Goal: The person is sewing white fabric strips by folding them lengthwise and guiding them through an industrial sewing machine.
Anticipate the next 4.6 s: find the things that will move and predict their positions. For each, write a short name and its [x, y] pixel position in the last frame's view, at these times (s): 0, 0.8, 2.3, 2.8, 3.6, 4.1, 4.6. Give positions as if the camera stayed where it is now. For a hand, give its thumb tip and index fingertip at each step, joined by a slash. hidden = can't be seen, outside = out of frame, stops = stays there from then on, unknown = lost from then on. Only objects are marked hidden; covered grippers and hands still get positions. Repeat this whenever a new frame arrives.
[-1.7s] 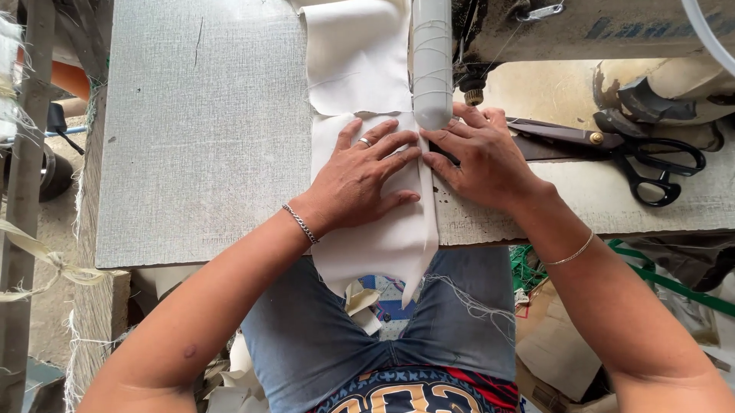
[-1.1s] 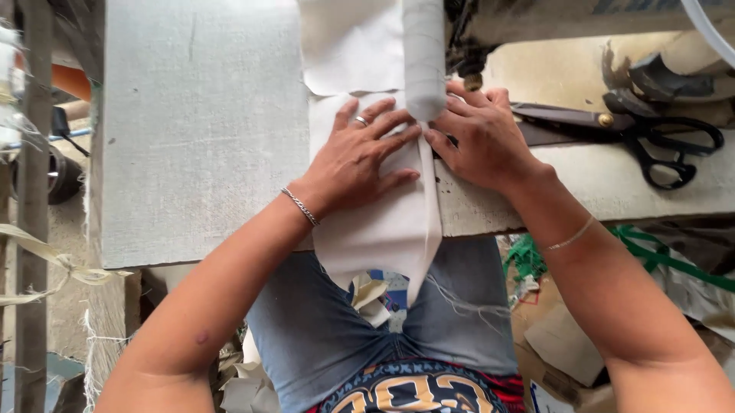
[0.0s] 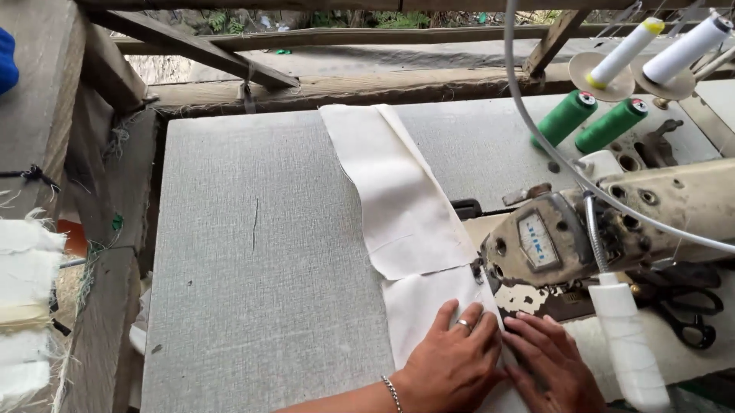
white fabric strip: [450, 356] [454, 373] [452, 376] stops
left hand: [509, 366]/[494, 329] [502, 367]/[489, 332] [492, 363]/[490, 335] [495, 364]/[488, 338] [494, 365]/[488, 338] [496, 365]/[489, 338] [496, 369]/[486, 344]
right hand: [508, 364]/[504, 334] [505, 368]/[499, 336] [502, 370]/[496, 340] [501, 369]/[495, 340] [500, 371]/[494, 341] [500, 372]/[494, 341] [508, 402]/[513, 380]

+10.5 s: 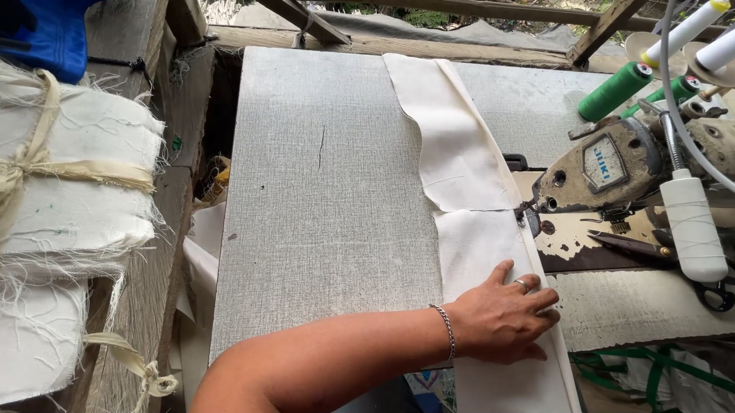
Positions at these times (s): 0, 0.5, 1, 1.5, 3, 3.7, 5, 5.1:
white fabric strip: [503, 319] [503, 317] [495, 311] [503, 329] [524, 356] [513, 343] [482, 260] [487, 264]
left hand: [543, 357]/[549, 316] [546, 358]/[537, 320] [533, 343]/[525, 313] outside outside [547, 371]/[570, 349] [520, 259]/[522, 223] [526, 298]/[544, 264]

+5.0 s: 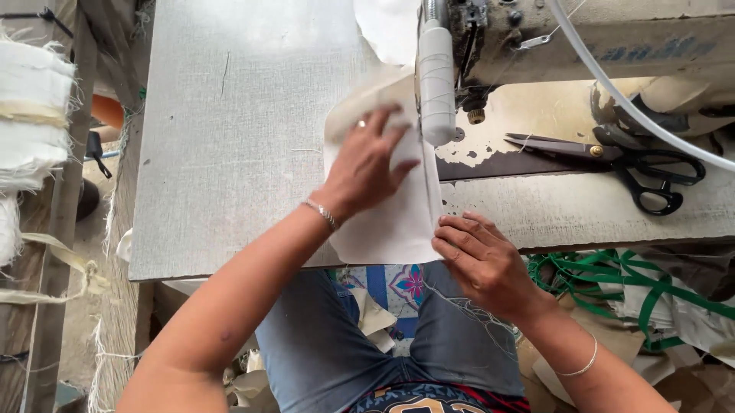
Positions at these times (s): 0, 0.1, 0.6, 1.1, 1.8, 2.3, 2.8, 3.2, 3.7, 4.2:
white fabric strip: [381, 170] [384, 173] [377, 117] [376, 109] [373, 74] [369, 33] [349, 28] [340, 22] [340, 52] [340, 52]
left hand: [414, 165]/[410, 126] [415, 203]/[429, 167] [417, 187]/[420, 172] [412, 214]/[431, 198] [408, 202]/[427, 185] [404, 158]/[422, 130] [393, 153]/[410, 118] [388, 151]/[409, 114] [272, 316]/[303, 311] [226, 314]/[229, 316]
right hand: [437, 253]/[427, 242] [439, 254]/[429, 243] [436, 207]/[431, 202] [451, 216]/[437, 201] [451, 193]/[436, 186] [447, 160]/[439, 140] [435, 150]/[421, 131] [450, 146]/[453, 127] [447, 154]/[443, 130] [455, 133]/[449, 121]

